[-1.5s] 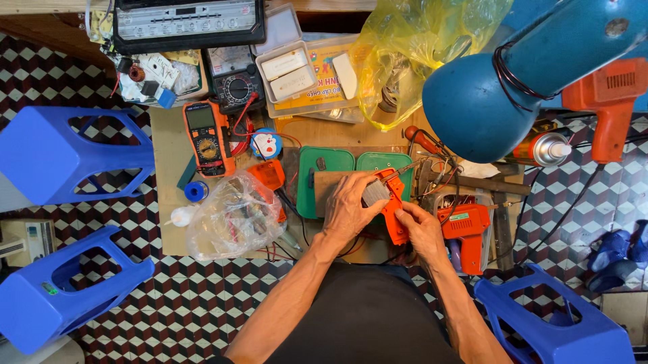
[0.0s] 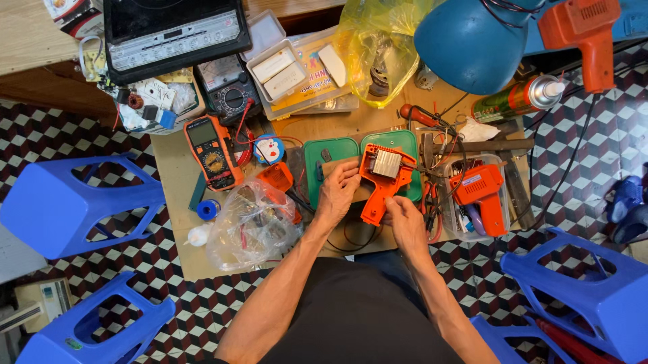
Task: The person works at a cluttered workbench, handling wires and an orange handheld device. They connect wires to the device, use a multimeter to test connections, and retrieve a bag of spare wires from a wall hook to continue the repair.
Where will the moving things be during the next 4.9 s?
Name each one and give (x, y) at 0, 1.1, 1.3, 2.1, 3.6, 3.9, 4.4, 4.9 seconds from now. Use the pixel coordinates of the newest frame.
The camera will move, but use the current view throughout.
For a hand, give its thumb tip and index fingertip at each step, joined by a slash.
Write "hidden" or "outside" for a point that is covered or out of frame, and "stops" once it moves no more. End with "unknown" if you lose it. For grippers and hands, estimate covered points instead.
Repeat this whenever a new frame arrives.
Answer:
open orange soldering gun housing with transformer: (385, 182) (360, 177) (358, 178) (511, 287) stops
black power cord with switch and wire ends: (356, 238) (399, 224) (397, 227) (415, 264) (357, 267) (381, 260) (376, 270) (421, 243)
left hand: (358, 175)/(356, 162) (368, 178)/(367, 183) (371, 179)/(371, 178) (349, 220)/(348, 226) (339, 200)/(340, 176) (342, 207)/(343, 186) (308, 246)/(301, 223) (297, 266)/(298, 259)
right hand: (391, 199)/(387, 200) (409, 180)/(421, 165) (402, 217)/(411, 206) (418, 251)/(421, 240) (358, 270)/(362, 258) (392, 255)/(396, 246) (380, 255)/(378, 258) (417, 251)/(424, 245)

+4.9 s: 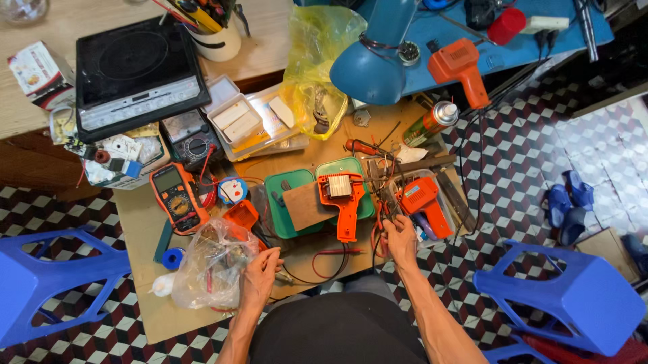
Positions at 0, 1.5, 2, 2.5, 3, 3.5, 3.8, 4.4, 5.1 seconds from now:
black power cord with switch and wire ends: (390, 214) (438, 230) (476, 216) (474, 227) (430, 240) (403, 220) (395, 215) (395, 211) (388, 213)
left hand: (275, 254)/(277, 249) (432, 176)/(445, 189) (464, 237)/(462, 235) (477, 160)/(483, 167) (412, 218)/(414, 219) (400, 221)/(408, 222) (396, 221)/(403, 225) (393, 217)/(395, 226) (382, 211)/(375, 202)
right hand: (388, 221)/(394, 217) (466, 294)/(456, 285) (492, 167)/(463, 172) (487, 262)/(480, 251) (459, 260)/(456, 250) (427, 226)/(418, 220) (409, 212)/(400, 209) (406, 207)/(398, 205) (405, 214)/(395, 208)

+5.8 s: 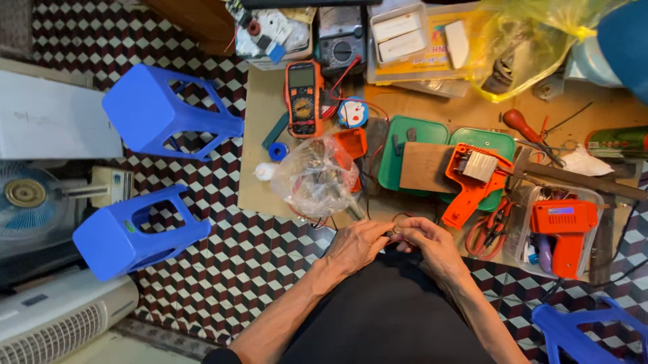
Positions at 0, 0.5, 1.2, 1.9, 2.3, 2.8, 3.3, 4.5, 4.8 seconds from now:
black power cord with switch and wire ends: (392, 235) (302, 220) (293, 229) (325, 228) (384, 231) (387, 233) (384, 233) (389, 229) (388, 230)
small gray scraping blade: (397, 145) (397, 145) (382, 162) (366, 182) (435, 193) (416, 201) (418, 205) (417, 198) (419, 194)
left hand: (388, 240)/(394, 222) (303, 224)/(304, 214) (289, 237)/(293, 229) (321, 232)/(324, 222) (384, 227)/(387, 216) (382, 230)/(384, 220) (377, 227)/(377, 219) (384, 225)/(384, 218) (383, 225)/(382, 219)
right hand: (408, 231)/(402, 229) (325, 199)/(325, 201) (363, 128)/(365, 123) (370, 167)/(367, 168) (456, 193)/(449, 192) (440, 199)/(434, 186) (439, 196)/(438, 190) (446, 196)/(442, 196) (441, 194)/(441, 193)

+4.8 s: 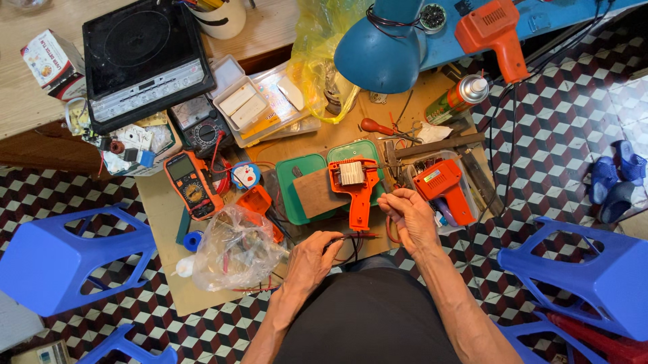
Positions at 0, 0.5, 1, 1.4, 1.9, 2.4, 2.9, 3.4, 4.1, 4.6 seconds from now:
black power cord with switch and wire ends: (346, 246) (347, 246) (347, 245) (348, 232) (361, 213) (360, 212) (363, 210) (364, 214) (363, 218) (363, 220)
small gray scraping blade: (386, 189) (387, 186) (391, 184) (378, 193) (370, 197) stops
left hand: (339, 243)/(339, 236) (341, 245)/(341, 236) (341, 244)/(341, 236) (347, 228)/(342, 215) (364, 206)/(360, 198) (363, 207)/(361, 202) (363, 204)/(361, 197) (360, 204)/(363, 210) (360, 198)/(367, 212) (361, 202)/(367, 216)
right hand: (392, 195)/(394, 192) (395, 195)/(398, 189) (396, 191)/(397, 183) (393, 190)/(386, 182) (387, 188)/(378, 181) (381, 187)/(378, 178) (385, 188)/(378, 184) (380, 190)/(372, 186) (377, 190)/(372, 189) (377, 191)/(373, 191)

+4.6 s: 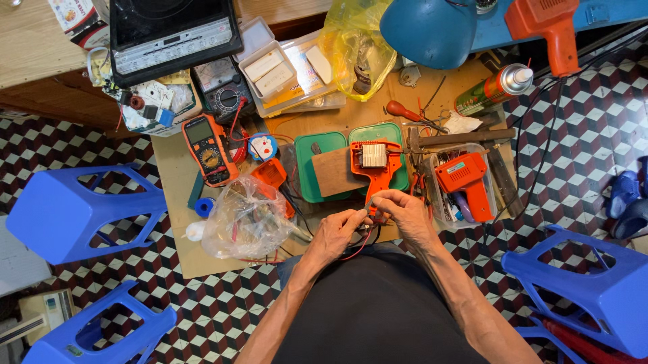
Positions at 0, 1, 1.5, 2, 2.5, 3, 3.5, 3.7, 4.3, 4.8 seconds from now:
black power cord with switch and wire ends: (363, 230) (364, 235) (353, 244) (345, 257) (328, 243) (325, 227) (299, 216) (307, 219) (356, 207) (345, 186)
small gray scraping blade: (370, 205) (387, 203) (389, 190) (387, 210) (377, 223) (366, 214) (339, 204) (344, 210) (390, 191) (396, 165)
left hand: (362, 212)/(368, 226) (361, 233)/(360, 231) (350, 253)/(352, 240) (364, 265)/(373, 250) (336, 231)/(336, 211) (280, 206)/(278, 187) (270, 205)/(268, 199) (307, 198)/(315, 198) (334, 192)/(338, 199) (319, 167)/(316, 167)
right hand: (378, 200)/(374, 201) (398, 190)/(389, 192) (390, 197)/(391, 186) (389, 215)/(386, 215) (377, 229)/(378, 231) (366, 219)/(367, 219) (341, 211)/(340, 211) (344, 217)/(342, 217) (393, 196)/(388, 194) (400, 173)/(395, 166)

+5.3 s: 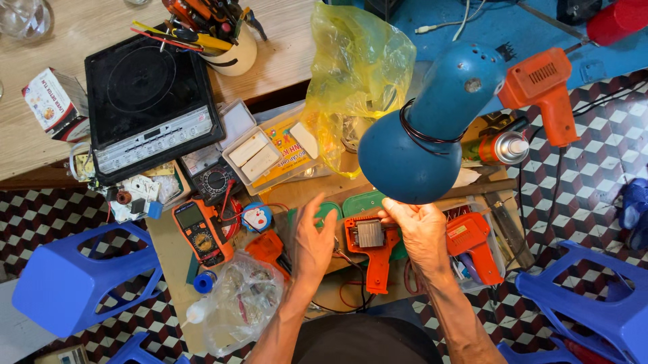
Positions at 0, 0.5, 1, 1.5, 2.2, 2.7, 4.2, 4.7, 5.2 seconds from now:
black power cord with switch and wire ends: (349, 263) (349, 263) (349, 263) (349, 263) (349, 263) (349, 263) (337, 226) (357, 254) (373, 260)
small gray scraping blade: (391, 207) (395, 200) (401, 192) (399, 188) (399, 188) (399, 183) (391, 237) (382, 238) (378, 267)
left hand: (334, 214)/(320, 195) (387, 185)/(390, 174) (389, 185)/(394, 179) (387, 183)/(398, 180) (382, 180)/(393, 182) (381, 174)/(389, 172) (331, 218)/(321, 201) (351, 245)/(344, 229) (367, 244)/(362, 245)
right hand: (389, 203)/(388, 193) (390, 198)/(397, 185) (396, 197)/(404, 183) (404, 196)/(405, 185) (401, 202)/(405, 184) (401, 193)/(408, 180) (398, 248)/(392, 237) (383, 248)/(383, 231) (385, 266)/(377, 262)

